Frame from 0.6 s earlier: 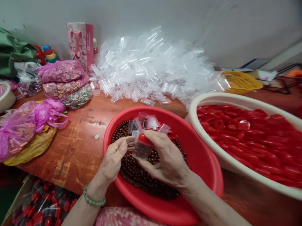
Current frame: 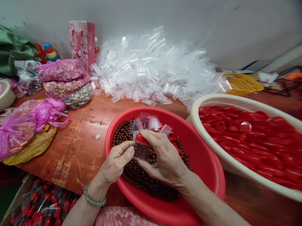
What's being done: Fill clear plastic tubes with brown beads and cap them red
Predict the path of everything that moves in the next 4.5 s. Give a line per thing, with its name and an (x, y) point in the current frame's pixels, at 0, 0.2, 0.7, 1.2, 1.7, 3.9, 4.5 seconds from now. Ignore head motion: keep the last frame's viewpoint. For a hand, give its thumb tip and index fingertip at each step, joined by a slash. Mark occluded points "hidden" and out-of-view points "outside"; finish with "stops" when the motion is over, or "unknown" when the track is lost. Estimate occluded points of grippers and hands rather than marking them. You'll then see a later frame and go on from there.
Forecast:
bead-filled clear tube with red cap: (143, 146) (139, 149) (140, 148) (122, 162) hidden hidden hidden
clear plastic tube: hidden hidden hidden hidden (137, 140) (135, 160) (140, 164)
left hand: (135, 148)/(144, 142) (132, 147)/(142, 141) (130, 145)/(138, 140) (121, 167)/(126, 158) (47, 196)/(43, 186) (139, 165)/(143, 159) (144, 169)/(148, 167)
right hand: (139, 152)/(140, 130) (137, 153)/(138, 131) (137, 152)/(137, 133) (129, 170)/(128, 143) (143, 146)/(138, 140) (147, 182)/(144, 176) (146, 159)/(141, 161)

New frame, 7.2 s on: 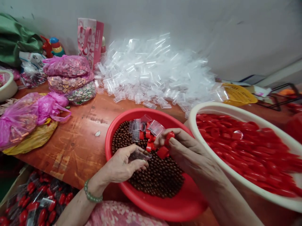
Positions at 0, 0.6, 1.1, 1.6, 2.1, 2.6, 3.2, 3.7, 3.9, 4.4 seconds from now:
clear plastic tube: (140, 156) (140, 157) (139, 151) (133, 146) (130, 146) (130, 147) (133, 149) (134, 150) (134, 152) (133, 153)
red plastic cap: (169, 139) (157, 154) (160, 131) (163, 136) (148, 146) (140, 145) (144, 138) (135, 141) (135, 144) (134, 144)
left hand: (148, 164)/(148, 158) (147, 165)/(150, 162) (151, 157)/(147, 152) (148, 147)/(142, 146) (145, 146)/(138, 144) (140, 148)/(138, 146) (146, 151)/(141, 149) (143, 158)/(149, 144) (145, 156)/(148, 145) (148, 158)/(144, 156)
right hand: (169, 138)/(162, 138) (146, 159)/(160, 161) (161, 129)/(152, 128) (164, 135)/(158, 131) (148, 148)/(142, 142) (143, 149)/(131, 141) (146, 141)/(142, 133) (137, 146)/(133, 140) (137, 147)/(133, 141) (133, 159)/(131, 137)

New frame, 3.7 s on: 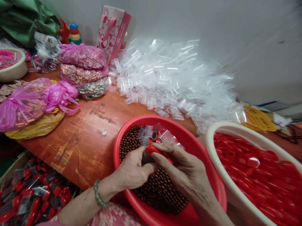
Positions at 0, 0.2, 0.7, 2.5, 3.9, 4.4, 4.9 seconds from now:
clear plastic tube: hidden hidden hidden hidden hidden (146, 157) (159, 162)
left hand: (158, 169)/(166, 155) (161, 167)/(166, 156) (172, 173)/(161, 168) (96, 163)/(96, 157) (132, 161)/(133, 160) (146, 160)/(145, 147) (153, 170)/(162, 146)
right hand: (154, 154)/(150, 148) (153, 155)/(150, 149) (145, 167)/(148, 143) (147, 131)/(151, 128) (151, 177)/(142, 175) (143, 161)/(138, 152) (161, 168)/(159, 155)

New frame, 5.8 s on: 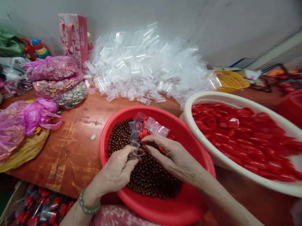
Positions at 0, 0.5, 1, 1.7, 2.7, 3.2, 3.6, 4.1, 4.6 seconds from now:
clear plastic tube: (136, 154) (135, 156) (132, 156) (127, 155) (135, 162) (136, 159) (133, 160) (137, 163) (137, 163)
red plastic cap: hidden hidden (153, 139) (141, 155) (140, 157) (145, 150) (133, 153) (139, 155) (136, 156)
left hand: (137, 160)/(143, 156) (139, 159)/(146, 156) (141, 161)/(142, 159) (143, 159)/(144, 154) (148, 171)/(153, 164) (146, 166)/(151, 163) (144, 167)/(145, 169) (147, 172)/(144, 172) (146, 173)/(141, 174)
right hand: (147, 146)/(141, 146) (149, 149)/(144, 147) (151, 140)/(152, 138) (139, 158)/(144, 154) (142, 160)/(130, 150) (150, 154)/(137, 142) (139, 156)/(127, 149) (143, 159)/(134, 152) (140, 161)/(134, 158)

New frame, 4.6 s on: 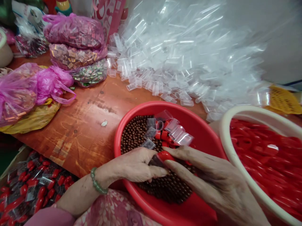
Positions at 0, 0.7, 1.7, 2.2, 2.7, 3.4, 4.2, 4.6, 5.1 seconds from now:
clear plastic tube: (158, 162) (153, 157) (156, 163) (87, 183) hidden hidden hidden hidden hidden
red plastic cap: (165, 156) (158, 150) (157, 154) (90, 175) hidden hidden hidden hidden hidden
clear plastic tube: (148, 145) (148, 145) (148, 145) (148, 145) (144, 150) (146, 151) (150, 152) (158, 154) (160, 153)
left hand: (168, 175)/(163, 175) (184, 171)/(163, 172) (148, 143)/(159, 155) (91, 165)/(98, 182) (58, 167)/(57, 161) (134, 144)/(145, 134) (147, 160)/(144, 131) (162, 165)/(167, 139) (168, 162)/(167, 151)
right hand: (169, 163)/(162, 157) (144, 166)/(156, 136) (147, 165)/(156, 143) (156, 151)/(153, 139) (152, 150)/(142, 147) (139, 153)/(134, 150) (147, 158)/(140, 150) (157, 164)/(147, 157) (169, 158)/(171, 155)

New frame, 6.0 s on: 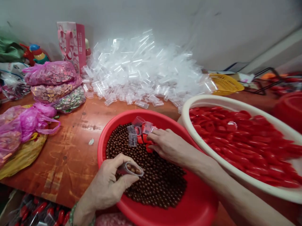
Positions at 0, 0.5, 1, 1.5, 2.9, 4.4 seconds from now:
clear plastic tube: (131, 169) (127, 161) (120, 156) (120, 154) (123, 156) (121, 160)
red plastic cap: hidden hidden (139, 144) (140, 145) (134, 149) (122, 151)
left hand: (139, 180)/(142, 177) (135, 166)/(134, 162) (128, 161)/(129, 155) (123, 156)/(122, 151) (130, 161)/(130, 156) (129, 163)/(131, 161)
right hand: (150, 143)/(149, 144) (140, 140)/(137, 141) (141, 144)/(138, 142) (146, 145)/(145, 140) (134, 146)/(131, 146) (125, 154)/(120, 151)

